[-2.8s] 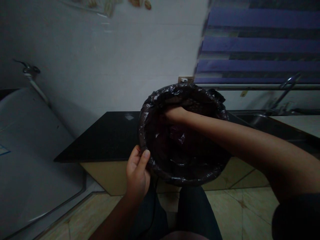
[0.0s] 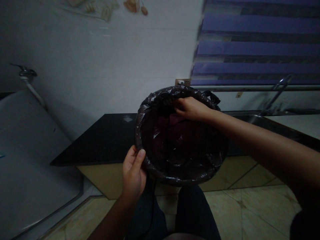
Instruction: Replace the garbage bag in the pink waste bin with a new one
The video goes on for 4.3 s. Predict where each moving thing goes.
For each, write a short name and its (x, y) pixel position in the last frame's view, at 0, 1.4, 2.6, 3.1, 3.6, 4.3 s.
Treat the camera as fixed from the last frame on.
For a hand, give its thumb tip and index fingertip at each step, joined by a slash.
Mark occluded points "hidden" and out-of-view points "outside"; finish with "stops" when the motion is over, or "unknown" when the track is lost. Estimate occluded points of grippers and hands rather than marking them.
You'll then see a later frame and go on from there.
right hand: (175, 110)/(174, 108) (179, 118)/(174, 110) (180, 126)/(176, 118) (184, 130)/(181, 125) unknown

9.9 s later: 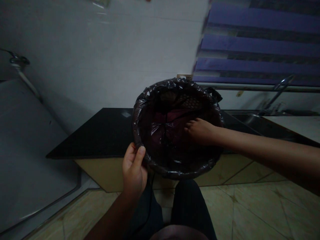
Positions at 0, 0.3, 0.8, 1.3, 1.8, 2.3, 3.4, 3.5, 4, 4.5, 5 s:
right hand: (188, 135)/(186, 132) (192, 134)/(191, 132) (188, 138)/(187, 136) (186, 141)/(193, 141) (181, 124)/(185, 122) (180, 116)/(181, 111) unknown

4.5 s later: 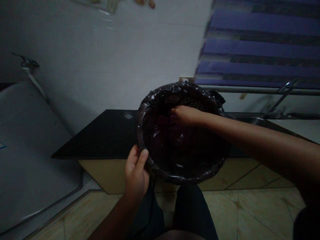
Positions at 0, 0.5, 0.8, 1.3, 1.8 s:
right hand: (172, 118)/(171, 117) (156, 124)/(156, 125) (154, 123)/(154, 125) (150, 126)/(152, 128) (151, 134)/(152, 136)

